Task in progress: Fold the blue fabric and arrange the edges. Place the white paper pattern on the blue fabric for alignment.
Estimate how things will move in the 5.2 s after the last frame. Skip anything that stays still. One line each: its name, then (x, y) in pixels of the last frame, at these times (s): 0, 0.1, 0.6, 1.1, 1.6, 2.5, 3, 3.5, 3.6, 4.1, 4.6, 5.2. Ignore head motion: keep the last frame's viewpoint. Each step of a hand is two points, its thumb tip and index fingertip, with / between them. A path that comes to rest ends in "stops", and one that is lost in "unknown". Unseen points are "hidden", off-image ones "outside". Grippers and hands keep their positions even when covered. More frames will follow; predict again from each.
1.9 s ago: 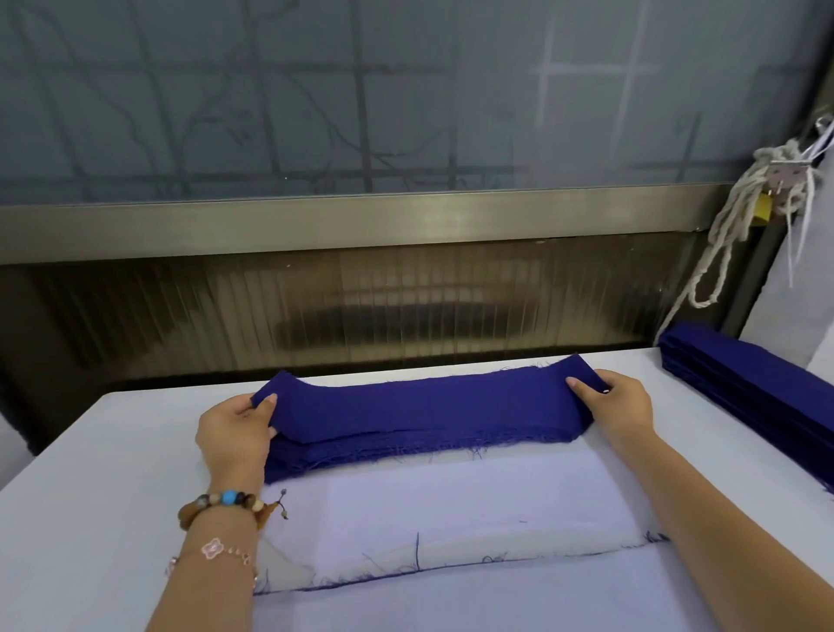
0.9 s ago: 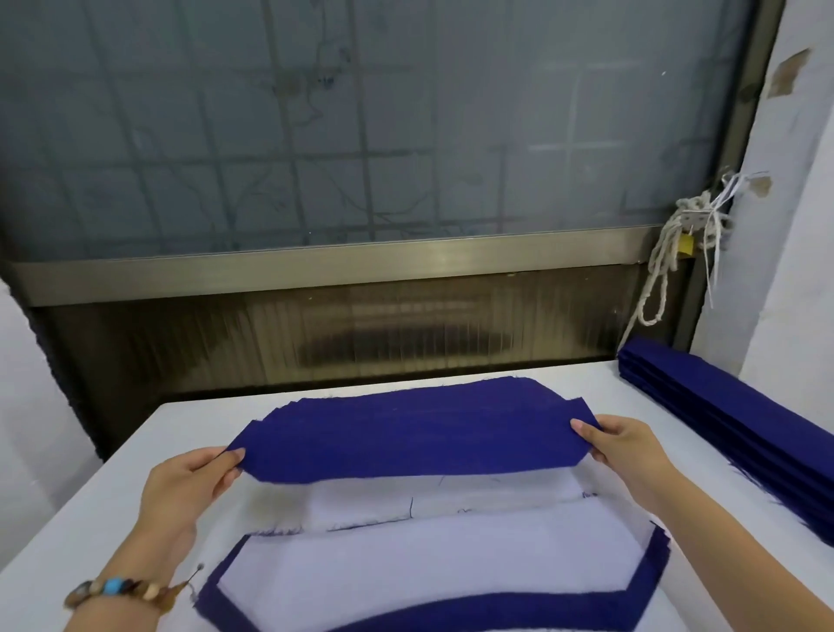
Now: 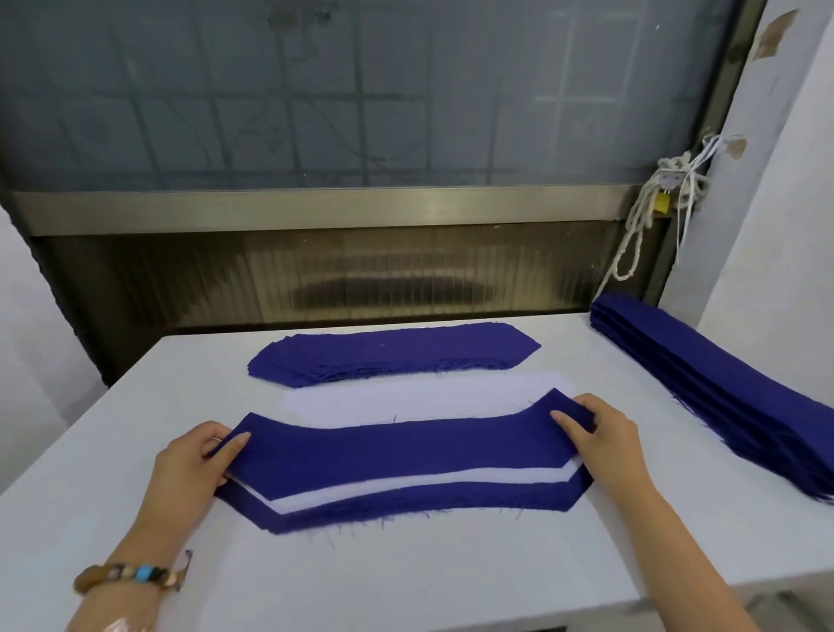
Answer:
left hand: (244, 432)/(245, 448) (241, 430)/(238, 449) (237, 453)/(234, 461) (241, 452)/(232, 465) (245, 454)/(236, 463) (222, 469)/(236, 462) (282, 468)/(295, 455) (316, 444)/(287, 463) (319, 434)/(291, 458) (378, 381)/(371, 387) (375, 381)/(375, 369) (380, 384)/(374, 383)
right hand: (558, 410)/(560, 413) (562, 407)/(565, 412) (567, 426)/(575, 432) (567, 419)/(578, 432) (569, 424)/(578, 432) (599, 427)/(584, 417) (529, 433)/(517, 435) (494, 435)/(521, 438) (489, 431)/(517, 433) (431, 385)/(429, 382) (429, 385)/(427, 369) (432, 387)/(426, 369)

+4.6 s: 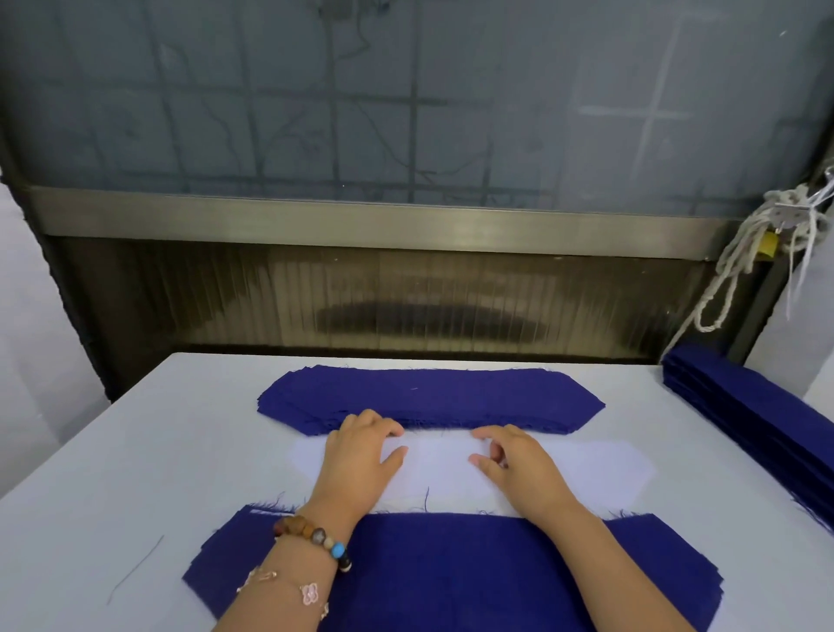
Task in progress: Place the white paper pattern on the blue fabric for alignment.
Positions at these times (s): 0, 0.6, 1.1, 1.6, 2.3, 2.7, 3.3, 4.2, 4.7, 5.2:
white collar pattern piece: (453, 464) (453, 464) (457, 465) (456, 466) (469, 465) (458, 466) (457, 457) (452, 438) (456, 502) (451, 555)
left hand: (405, 437)/(406, 420) (411, 441)/(405, 440) (410, 446)/(408, 444) (401, 456)/(402, 452) (379, 448)/(351, 450) (332, 448)/(318, 448) (321, 435)/(317, 433) (297, 423)/(297, 417) (264, 484)/(263, 476) (249, 513)/(252, 512)
right hand: (471, 449)/(469, 427) (474, 451)/(468, 426) (478, 450)/(459, 418) (497, 449)/(497, 436) (619, 445)/(629, 435) (613, 441)/(636, 438) (612, 426)/(627, 418) (607, 433)/(631, 424) (654, 497)/(661, 499) (664, 532)/(668, 526)

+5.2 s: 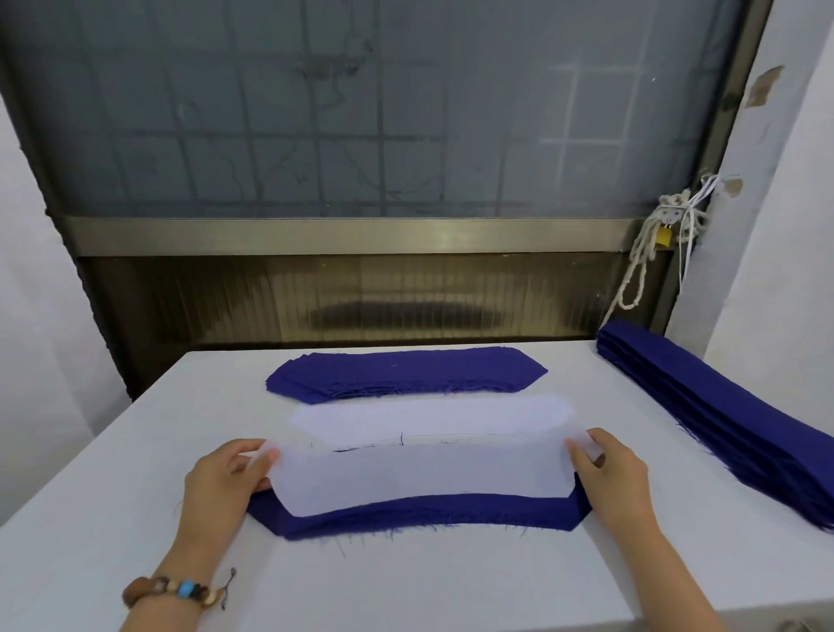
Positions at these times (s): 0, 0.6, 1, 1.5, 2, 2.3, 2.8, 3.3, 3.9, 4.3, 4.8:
left hand: (270, 452)/(273, 450) (264, 464)/(275, 464) (273, 472)/(280, 469) (267, 470)/(276, 463) (250, 475)/(273, 461) (249, 468)/(271, 445) (301, 483)/(309, 472) (334, 430)/(325, 439) (407, 405)/(406, 390) (413, 406)/(410, 388) (413, 409)/(405, 407)
right hand: (573, 445)/(578, 442) (578, 439)/(588, 451) (572, 452)/(578, 454) (578, 457)/(580, 436) (579, 455)/(573, 459) (575, 457)/(565, 454) (539, 465)/(542, 466) (506, 427)/(520, 432) (433, 410)/(434, 409) (429, 408)/(428, 393) (429, 411)/(434, 409)

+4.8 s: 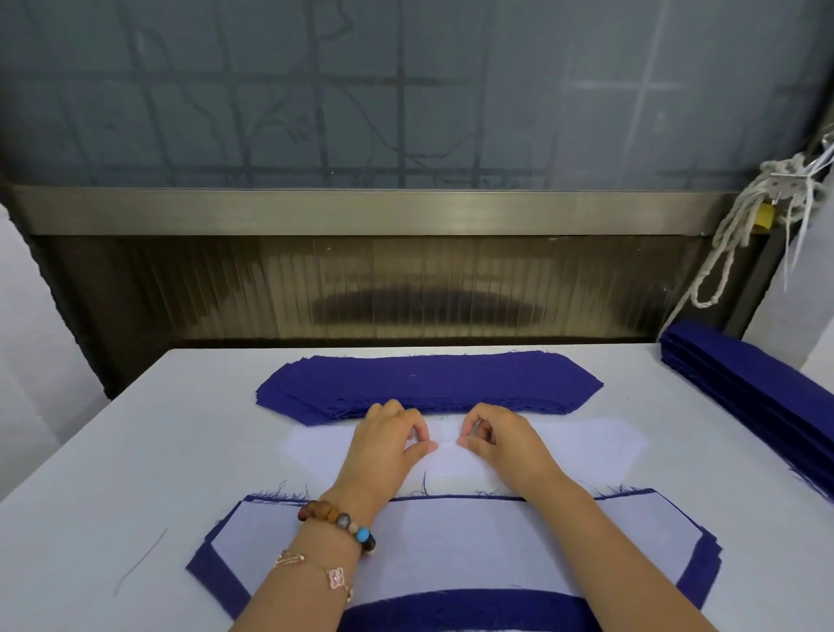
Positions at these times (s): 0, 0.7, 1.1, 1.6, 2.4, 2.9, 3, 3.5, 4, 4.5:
white collar pattern piece: (452, 452) (452, 451) (448, 453) (448, 450) (464, 454) (452, 451) (453, 451) (451, 449) (455, 451) (452, 432)
left hand: (438, 436)/(428, 433) (441, 424)/(431, 427) (433, 431)/(415, 424) (424, 436)/(416, 435) (403, 432)/(384, 433) (316, 442)/(299, 441) (316, 442)/(295, 443) (307, 438)/(281, 458) (301, 432)/(293, 445) (280, 414)/(281, 419)
right hand: (457, 438)/(465, 437) (459, 435)/(466, 436) (453, 434)/(455, 413) (457, 438)/(461, 424) (584, 426)/(602, 412) (594, 423)/(617, 421) (593, 424)/(617, 421) (593, 424)/(617, 429) (597, 420)/(617, 421) (618, 400)/(622, 404)

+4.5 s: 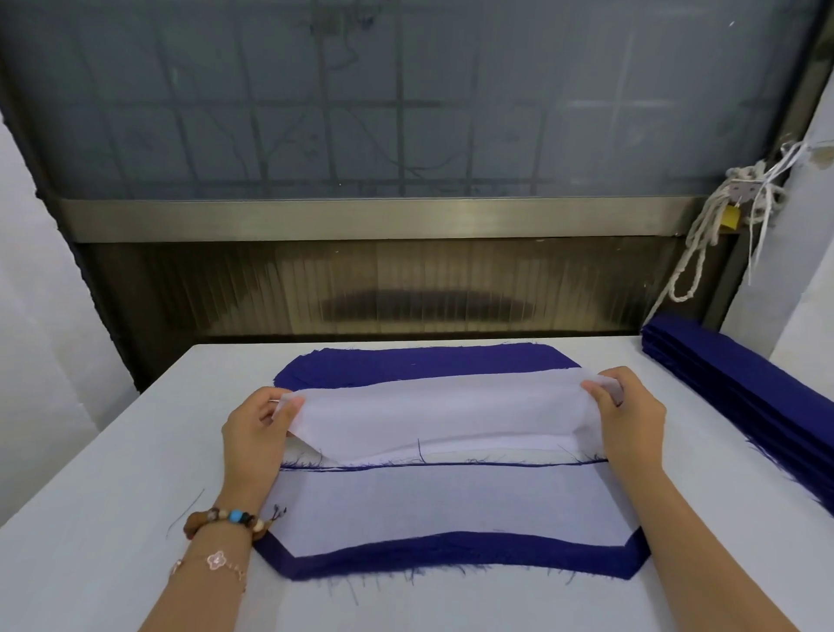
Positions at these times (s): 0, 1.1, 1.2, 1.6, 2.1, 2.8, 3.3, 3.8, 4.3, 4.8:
white collar pattern piece: (446, 408) (442, 477) (442, 475) (438, 470) (439, 469) (441, 477) (437, 495) stops
left hand: (297, 395)/(298, 400) (292, 450)/(281, 465) (298, 446)/(287, 462) (298, 453)/(276, 468) (285, 446)/(276, 452) (259, 449)/(249, 469) (283, 483)/(272, 488) (275, 474)/(271, 470) (263, 480)/(271, 478) (268, 446)/(265, 448)
right hand: (593, 381)/(596, 385) (595, 449)/(608, 449) (582, 436)/(606, 446) (579, 446)/(599, 446) (613, 436)/(627, 453) (649, 431)/(651, 451) (619, 459)/(634, 478) (615, 459)/(633, 475) (620, 455)/(636, 461) (625, 444)/(628, 455)

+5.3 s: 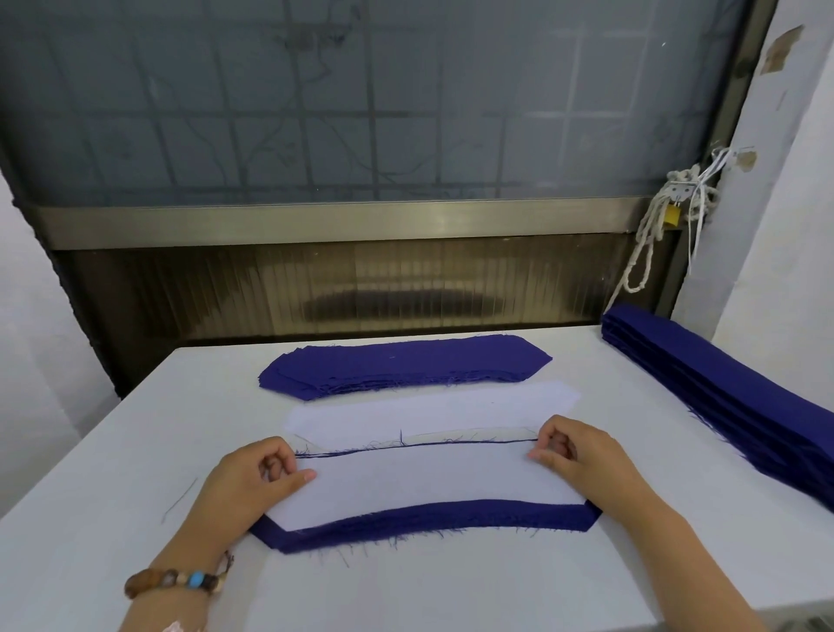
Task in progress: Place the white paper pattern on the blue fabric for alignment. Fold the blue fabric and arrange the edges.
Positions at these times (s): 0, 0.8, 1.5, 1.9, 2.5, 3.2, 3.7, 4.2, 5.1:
left hand: (314, 478)/(293, 477) (329, 386)/(316, 407) (354, 358)/(352, 357) (346, 355)/(341, 345) (322, 360)/(286, 354) (289, 361)/(285, 359) (294, 358)/(286, 363) (296, 338)/(290, 332) (307, 351)/(311, 347)
right hand: (530, 454)/(546, 454) (467, 377)/(474, 384) (401, 360)/(401, 359) (400, 354)/(397, 347) (403, 358)/(399, 344) (404, 359)/(402, 349) (405, 359)/(402, 350) (405, 360)/(402, 351) (423, 354)/(429, 343)

